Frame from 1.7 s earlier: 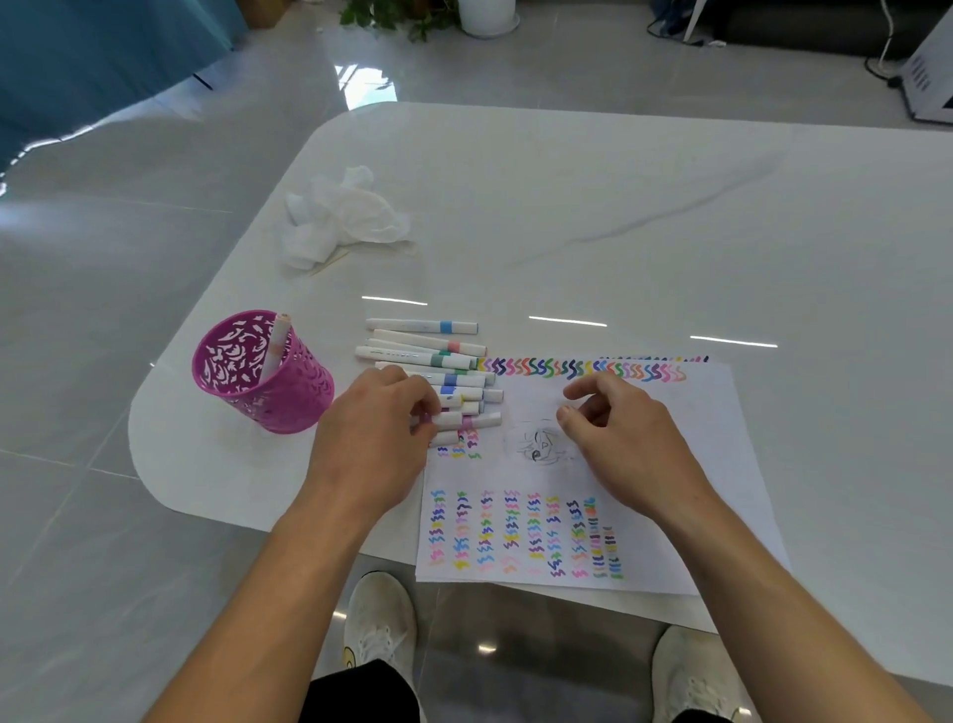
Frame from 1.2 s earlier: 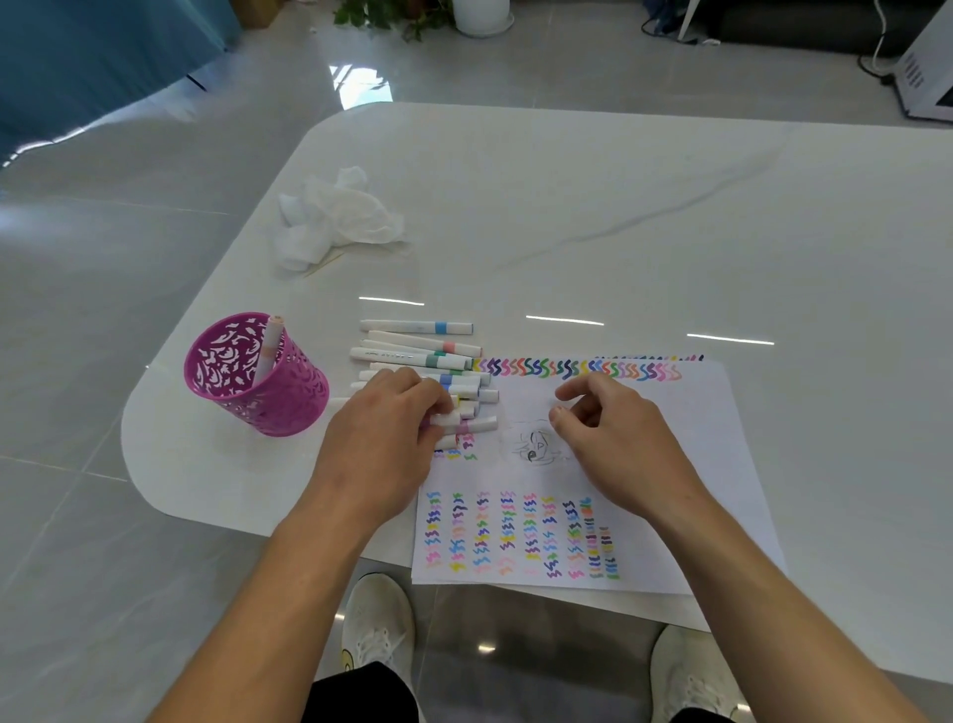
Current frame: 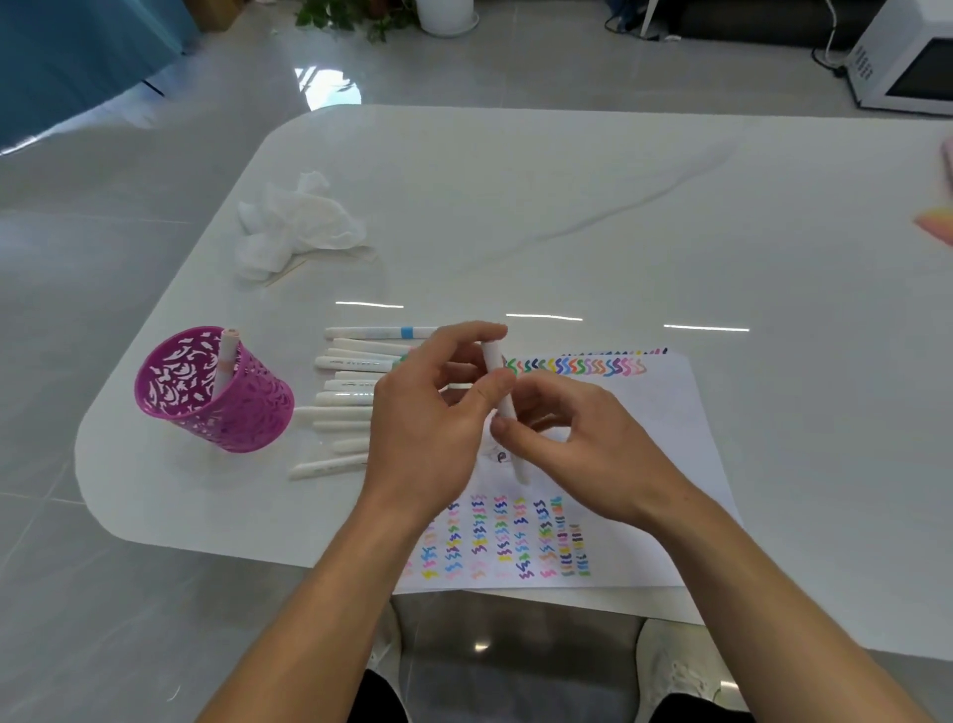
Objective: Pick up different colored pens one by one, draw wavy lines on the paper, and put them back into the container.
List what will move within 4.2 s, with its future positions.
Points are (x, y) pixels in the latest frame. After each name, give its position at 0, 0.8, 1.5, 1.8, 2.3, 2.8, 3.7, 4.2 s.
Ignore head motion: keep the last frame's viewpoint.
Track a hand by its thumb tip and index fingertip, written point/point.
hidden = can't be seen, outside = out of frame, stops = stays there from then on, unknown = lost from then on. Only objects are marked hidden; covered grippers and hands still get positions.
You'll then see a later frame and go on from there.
white marker with magenta band: (505, 405) (610, 416) (640, 432) (653, 425) (708, 392) (709, 363) (710, 381) (710, 383)
left hand: (505, 369)/(507, 328) (570, 394)/(590, 414) (598, 401)/(614, 420) (608, 389)/(619, 397) (588, 405)/(599, 374) (595, 406)/(607, 391) stops
right hand: (496, 419)/(491, 414) (583, 411)/(607, 429) (604, 421)/(656, 453) (619, 409)/(664, 451) (722, 370)/(684, 355) (677, 340)/(660, 355) (673, 369)/(677, 373) (671, 372)/(677, 375)

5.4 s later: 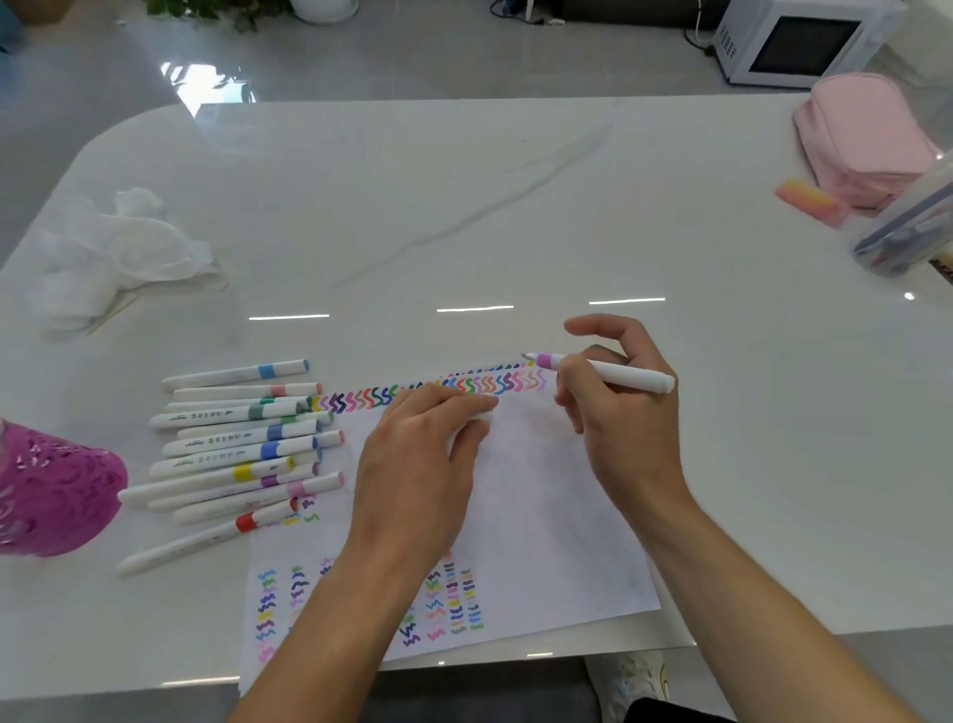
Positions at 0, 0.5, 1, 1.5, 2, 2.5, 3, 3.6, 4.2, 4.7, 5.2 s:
white marker with magenta band: (603, 373) (562, 362) (534, 368) (532, 376) (513, 367) (272, 353) outside outside outside stops
white marker with red band: (209, 537) (209, 537) (209, 537) (209, 537) (209, 537) (209, 537) (209, 537) (209, 537) (209, 537) (240, 527) (271, 518)
left hand: (479, 419)/(495, 397) (446, 387)/(458, 373) (460, 394)/(476, 376) (468, 402)/(487, 381) (447, 379)/(454, 365) (209, 321)/(204, 290) outside outside outside (267, 495)/(263, 487) (267, 518)/(266, 503)
right hand: (567, 364)/(566, 339) (532, 355)/(510, 359) (517, 362)/(494, 374) (511, 368)/(491, 389) (503, 365)/(480, 373) (421, 428)/(436, 442) (386, 458)/(406, 472) (386, 460)/(404, 472) (385, 462)/(403, 474) (397, 440)/(414, 457) (394, 447)/(410, 464)

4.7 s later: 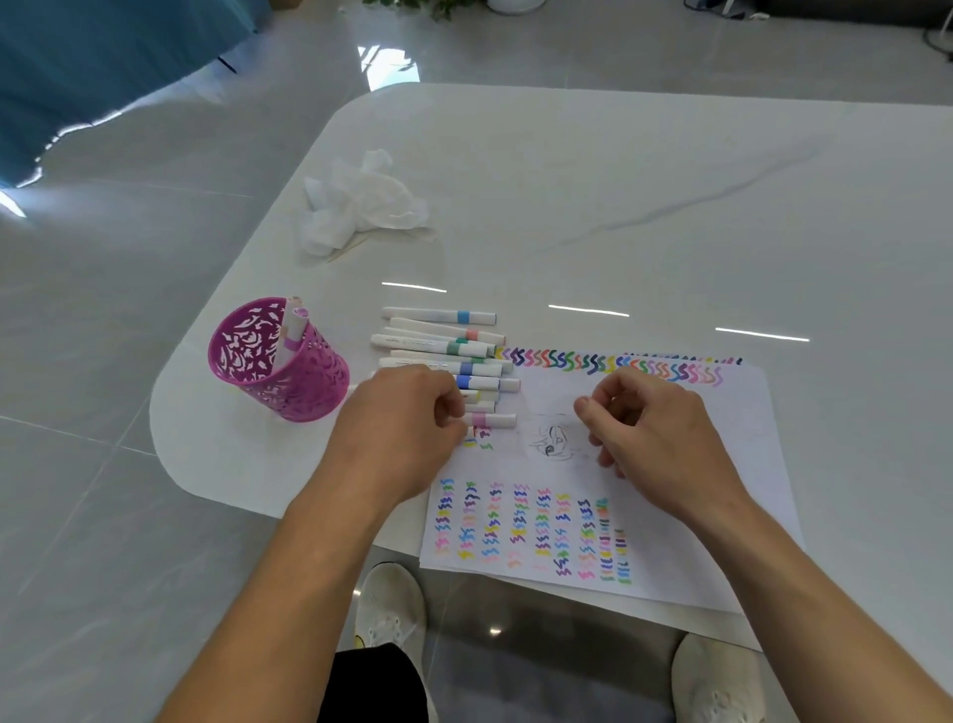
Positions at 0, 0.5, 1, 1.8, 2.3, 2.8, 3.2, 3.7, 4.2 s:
white marker with red band: (432, 438) (455, 438) (508, 389) (649, 387) (684, 421) (721, 419) (751, 414) (805, 391) (835, 389)
left hand: (462, 417)/(460, 410) (453, 437)/(456, 424) (517, 388)/(521, 375) (626, 364)/(614, 348) (639, 403)/(656, 416) (663, 397)/(697, 412) (680, 387)/(703, 386) (676, 382)/(688, 373) (664, 403)/(673, 387)
right hand: (579, 399)/(593, 416) (573, 405)/(588, 422) (569, 407)/(583, 423) (608, 380)/(607, 376) (644, 421)/(653, 432) (683, 410)/(722, 441) (701, 394)/(718, 421) (801, 371)/(775, 357) (790, 355)/(768, 368)

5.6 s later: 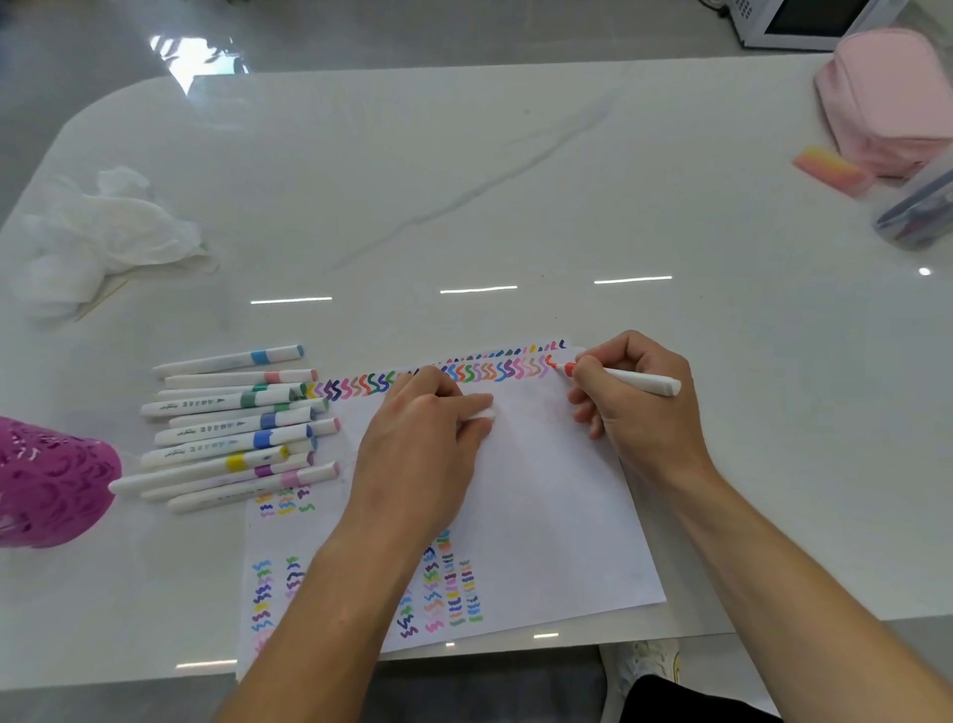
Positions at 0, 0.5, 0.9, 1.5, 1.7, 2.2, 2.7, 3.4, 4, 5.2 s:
white marker with red band: (621, 377) (638, 371) (587, 346) (546, 352) (558, 341) (524, 352) (519, 360) (476, 349) (28, 364) outside
left hand: (485, 407)/(490, 384) (486, 406)/(490, 382) (454, 378)/(464, 364) (447, 383)/(461, 373) (444, 381)/(456, 371) (448, 383)/(471, 376) (444, 388)/(465, 376) (418, 361)/(417, 346) outside outside
right hand: (575, 364)/(583, 374) (590, 357)/(592, 365) (537, 355)/(532, 351) (509, 357)/(494, 365) (516, 346)/(499, 354) (493, 356)/(477, 367) (484, 370)/(467, 382) (475, 359)/(476, 376) (435, 388)/(451, 413) (393, 379)/(393, 422)

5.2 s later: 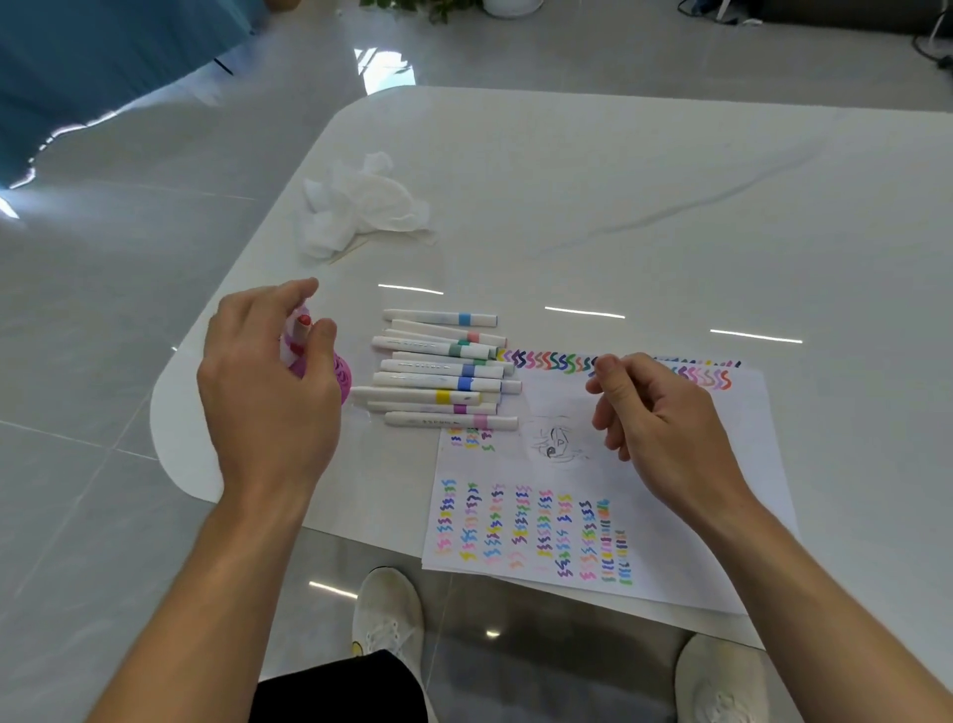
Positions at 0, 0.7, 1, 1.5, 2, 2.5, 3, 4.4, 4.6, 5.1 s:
white marker with light pink band: (451, 420) (493, 424) (498, 432) (543, 398) (607, 384) (668, 431) (695, 437) (808, 389) (859, 405) (820, 410)
left hand: (320, 322)/(308, 284) (490, 418)/(496, 405) (493, 425)/(501, 411) (536, 396)/(549, 382) (594, 359)/(605, 320) (634, 417)/(631, 411) (648, 402)/(666, 429) (672, 405)/(680, 399) (670, 414)/(682, 394) (658, 414)/(668, 388)
right hand: (606, 354)/(588, 392) (609, 357)/(596, 390) (608, 363)/(596, 395) (598, 384)/(595, 412) (585, 404)/(571, 403) (639, 422)/(640, 440) (661, 420)/(707, 467) (768, 373)/(775, 377) (808, 372)/(787, 378) (769, 381)/(778, 396)

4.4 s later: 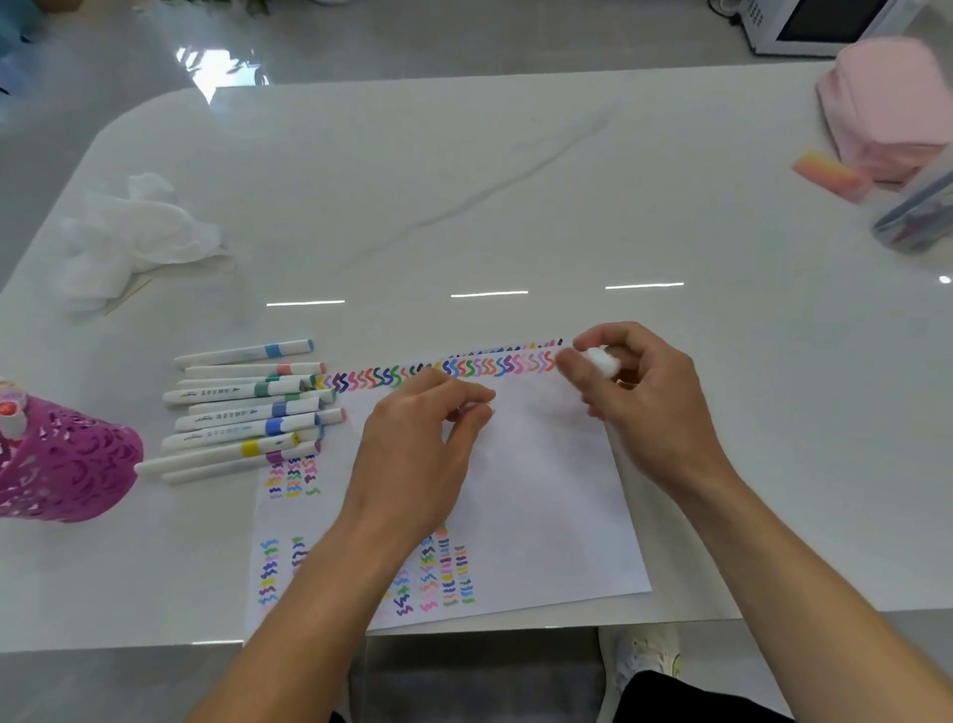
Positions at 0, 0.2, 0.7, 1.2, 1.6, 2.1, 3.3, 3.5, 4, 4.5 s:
white marker with light pink band: (599, 361) (644, 367) (621, 377) (614, 380) (622, 381) (632, 378) (546, 350) (532, 356) (524, 372) (327, 354)
left hand: (486, 403)/(495, 394) (488, 411)/(499, 387) (480, 412)/(492, 382) (481, 407)/(493, 377) (481, 407)/(494, 375) (480, 409)/(492, 378) (435, 374)/(461, 367) (441, 376)/(466, 364) (439, 384)/(461, 372) (309, 338)/(298, 329)
right hand: (566, 351)/(575, 353) (603, 341)/(586, 352) (577, 355)/(590, 367) (570, 359)/(578, 368) (575, 367)/(590, 377) (580, 368)/(597, 379) (516, 351)/(506, 351) (503, 358)/(496, 359) (487, 373)/(481, 373) (459, 391)/(461, 394)

